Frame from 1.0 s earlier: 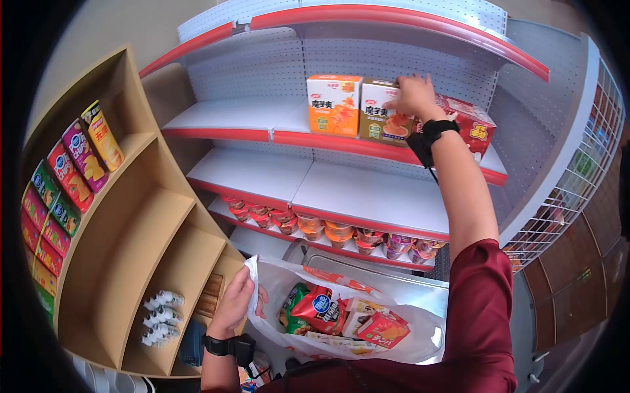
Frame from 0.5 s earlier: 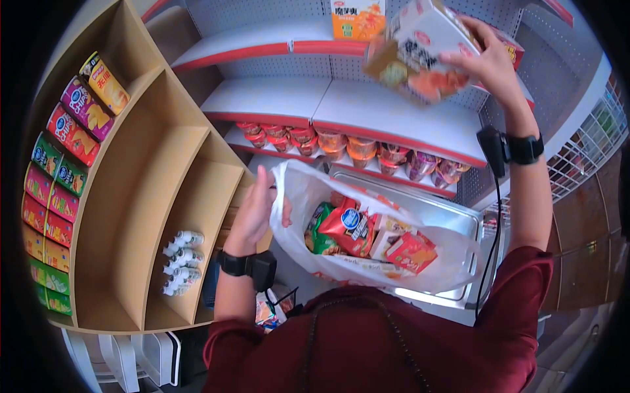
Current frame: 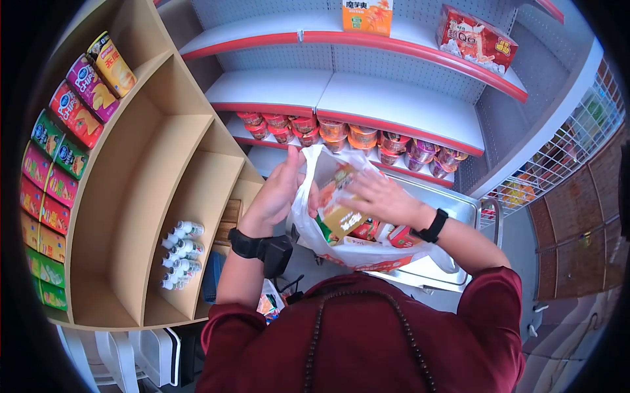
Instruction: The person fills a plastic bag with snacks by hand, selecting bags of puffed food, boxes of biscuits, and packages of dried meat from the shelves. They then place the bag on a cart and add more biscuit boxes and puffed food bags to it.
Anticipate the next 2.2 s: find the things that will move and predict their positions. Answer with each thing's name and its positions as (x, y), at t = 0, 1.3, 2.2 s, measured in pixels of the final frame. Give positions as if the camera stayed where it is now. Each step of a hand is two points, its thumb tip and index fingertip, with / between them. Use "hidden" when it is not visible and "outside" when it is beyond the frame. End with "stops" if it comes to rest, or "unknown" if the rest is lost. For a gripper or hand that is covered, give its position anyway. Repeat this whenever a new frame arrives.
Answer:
brown and white snack box: (342, 204) (325, 208) (325, 208)
orange and white snack box: (367, 14) outside (375, 219)
white plastic bag with orange print: (362, 218) (372, 191) (354, 236)
left hand: (288, 147)/(326, 157) (271, 153)/(295, 157) (262, 158)/(300, 168)
right hand: (366, 205)/(349, 196) outside (398, 238)/(392, 203)

